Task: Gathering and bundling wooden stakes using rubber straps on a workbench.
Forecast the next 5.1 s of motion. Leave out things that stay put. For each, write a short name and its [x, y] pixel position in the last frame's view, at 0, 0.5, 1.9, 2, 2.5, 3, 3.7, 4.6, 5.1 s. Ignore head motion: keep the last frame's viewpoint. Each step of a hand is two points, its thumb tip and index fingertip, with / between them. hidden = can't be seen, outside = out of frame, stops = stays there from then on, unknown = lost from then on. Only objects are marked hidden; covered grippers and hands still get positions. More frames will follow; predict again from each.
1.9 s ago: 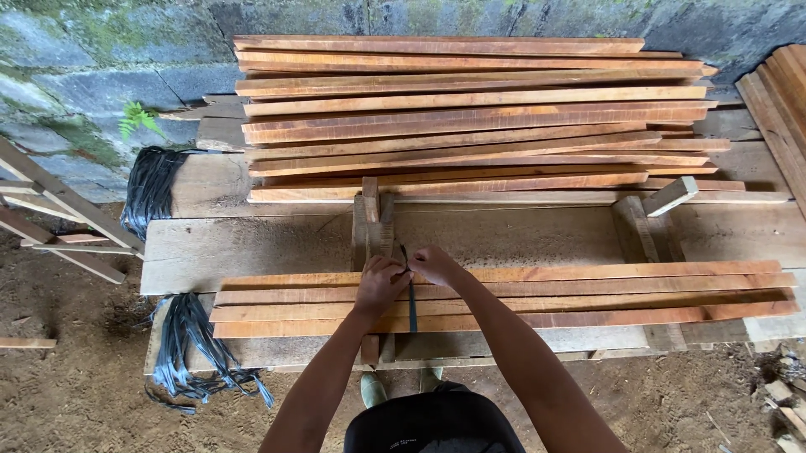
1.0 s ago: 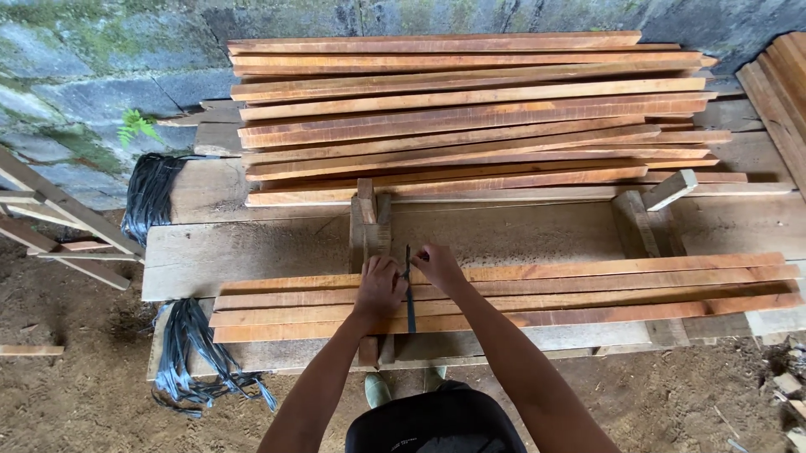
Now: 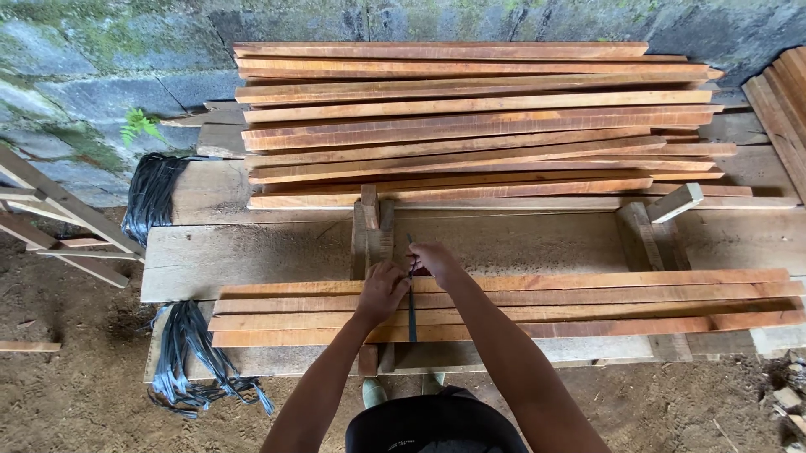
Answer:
bundle of wooden stakes: [506, 307] [506, 307] [497, 304] [499, 304] [496, 291] [507, 298] stops
left hand: [410, 278]/[404, 282] [403, 278]/[402, 288] [340, 289]/[330, 278] [340, 290]/[331, 278] [340, 290]/[328, 265] [349, 331]/[333, 290] [310, 367]/[314, 320] [223, 339]/[196, 341] [212, 333]/[207, 332]
right hand: [411, 245]/[405, 253] [404, 241]/[410, 247] [414, 277]/[420, 276] [415, 277]/[423, 277] [416, 290]/[428, 263] [417, 289]/[437, 268] [341, 313]/[369, 300] [334, 321]/[358, 310] [339, 319]/[359, 317]

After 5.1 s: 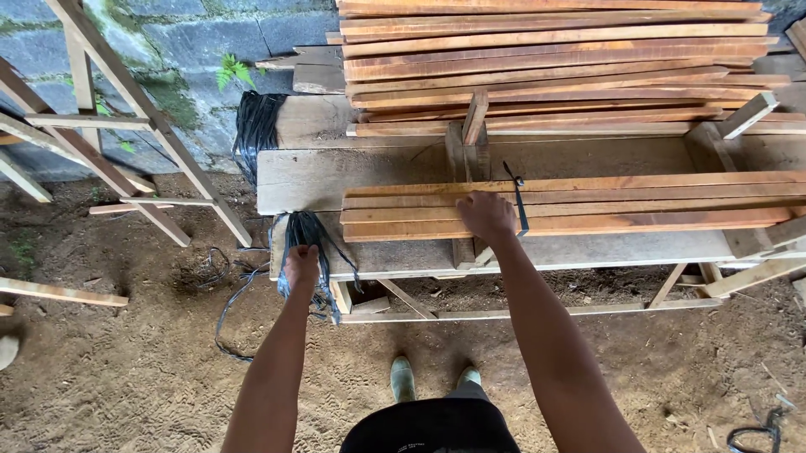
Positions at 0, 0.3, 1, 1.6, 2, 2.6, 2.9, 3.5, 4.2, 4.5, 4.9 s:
black rubber strap: hidden hidden hidden [336, 226] [433, 193] [587, 211] [639, 213] [694, 179] [676, 103] [680, 111] [724, 113]
left hand: [313, 248]/[307, 249] [307, 250]/[298, 246] [322, 243]/[314, 245] [340, 210]/[346, 216] [430, 214]/[429, 213] [579, 218]/[573, 222] [619, 205]/[624, 206] [606, 163]/[608, 161] [602, 93]/[603, 95] [676, 111]/[674, 109] [712, 103]/[713, 105]
right hand: [458, 205]/[468, 211] [459, 204]/[469, 207] [459, 203]/[469, 211] [459, 203]/[468, 210] [448, 195]/[445, 213] [587, 208]/[585, 224] [663, 223]/[658, 237] [778, 198]/[776, 195] [778, 118]/[785, 108] [700, 133]/[708, 101] [730, 134]/[732, 121]

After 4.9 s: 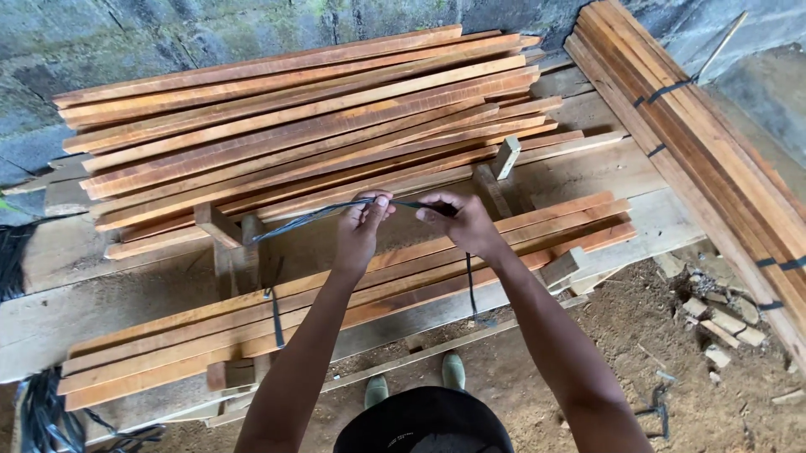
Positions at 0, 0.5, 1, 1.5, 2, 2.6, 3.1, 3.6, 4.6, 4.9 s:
black rubber strap: [405, 204] [475, 176] [478, 179] [481, 194] [479, 207] [483, 216] [477, 226] [546, 299] [499, 242] [503, 239]
left hand: [384, 201]/[391, 198] [410, 187]/[416, 186] [401, 214]/[403, 214] [461, 251]/[433, 227] [453, 259]/[449, 244] [483, 320]/[494, 314] [466, 296]/[463, 296] [461, 302]/[477, 279] [484, 309]/[484, 291] [512, 319]/[511, 301]
right hand: [422, 221]/[421, 208] [509, 170]/[504, 167] [511, 163]/[503, 159] [487, 195]/[483, 196] [484, 209]/[480, 209] [486, 217]/[480, 220] [483, 221]/[481, 224] [478, 203]/[494, 217] [524, 284]/[514, 261] [527, 266]/[514, 251]

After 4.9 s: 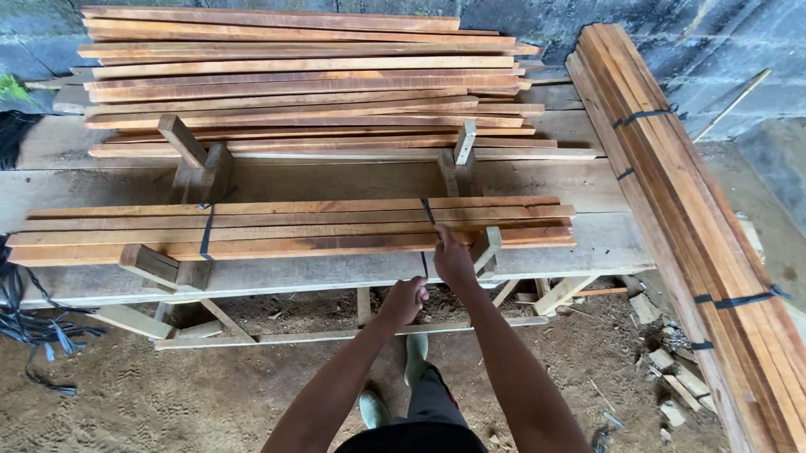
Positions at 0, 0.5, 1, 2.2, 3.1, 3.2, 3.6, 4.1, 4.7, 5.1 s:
black rubber strap: [428, 216] [436, 226] [433, 192] [429, 194] [433, 196] [433, 196] [434, 197] [436, 196] [433, 202] [432, 201]
left hand: [422, 296]/[428, 281] [435, 223]/[442, 220] [435, 202]/[437, 205] [434, 174]/[425, 186] [446, 183]/[428, 184] [441, 188]/[431, 187] [433, 185]/[429, 197] [431, 185]/[427, 204] [438, 173]/[435, 190] [430, 176]/[427, 167]
right hand: [439, 244]/[433, 229] [451, 169]/[448, 167] [452, 158]/[450, 160] [434, 175]/[438, 177] [435, 167]/[431, 172] [436, 164]/[433, 171] [437, 170]/[451, 176] [438, 169]/[447, 179] [437, 176]/[435, 177] [436, 176]/[435, 174]

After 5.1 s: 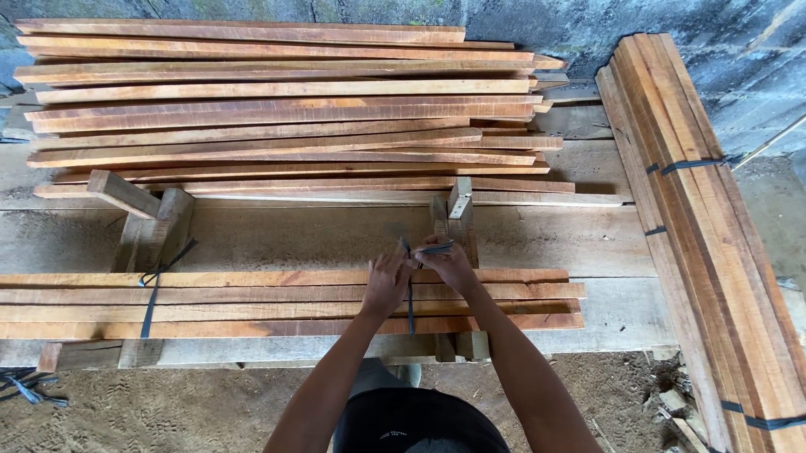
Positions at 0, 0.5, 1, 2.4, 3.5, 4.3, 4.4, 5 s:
black rubber strap: [411, 284] [412, 279] [412, 277] [413, 282] [414, 289] [423, 295] [427, 296] [425, 287]
left hand: [409, 260]/[407, 243] [409, 249]/[400, 243] [409, 248]/[406, 253] [413, 267]/[407, 271] [410, 293]/[414, 286] [421, 334]/[425, 297] [431, 336]/[433, 296] [402, 265]/[399, 276]
right hand: [418, 252]/[418, 247] [416, 254]/[415, 251] [415, 243]/[415, 246] [410, 256]/[409, 257] [406, 260]/[405, 257] [408, 268]/[408, 257] [404, 262]/[407, 256] [426, 257]/[428, 265]

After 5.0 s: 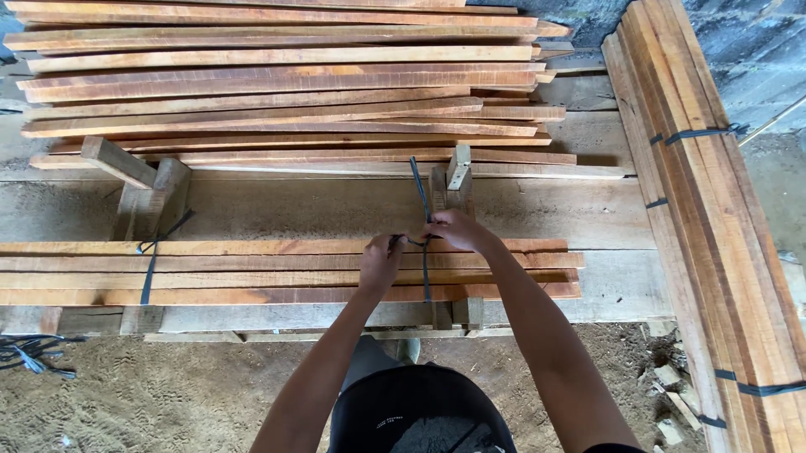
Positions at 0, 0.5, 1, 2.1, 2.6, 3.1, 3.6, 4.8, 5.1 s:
left hand: [403, 235]/[400, 246] [422, 236]/[414, 243] [421, 225]/[418, 235] [412, 238]/[422, 252] [422, 239]/[430, 246] [416, 237]/[425, 246] [412, 239]/[422, 246] [411, 235]/[423, 246] [417, 235]/[431, 248]
right hand: [427, 228]/[429, 236] [429, 232]/[435, 235] [431, 218]/[437, 226] [426, 183]/[428, 200] [395, 198]/[407, 208] [399, 192]/[406, 206] [434, 206]/[433, 215] [398, 210]/[406, 222] [417, 191]/[420, 211]

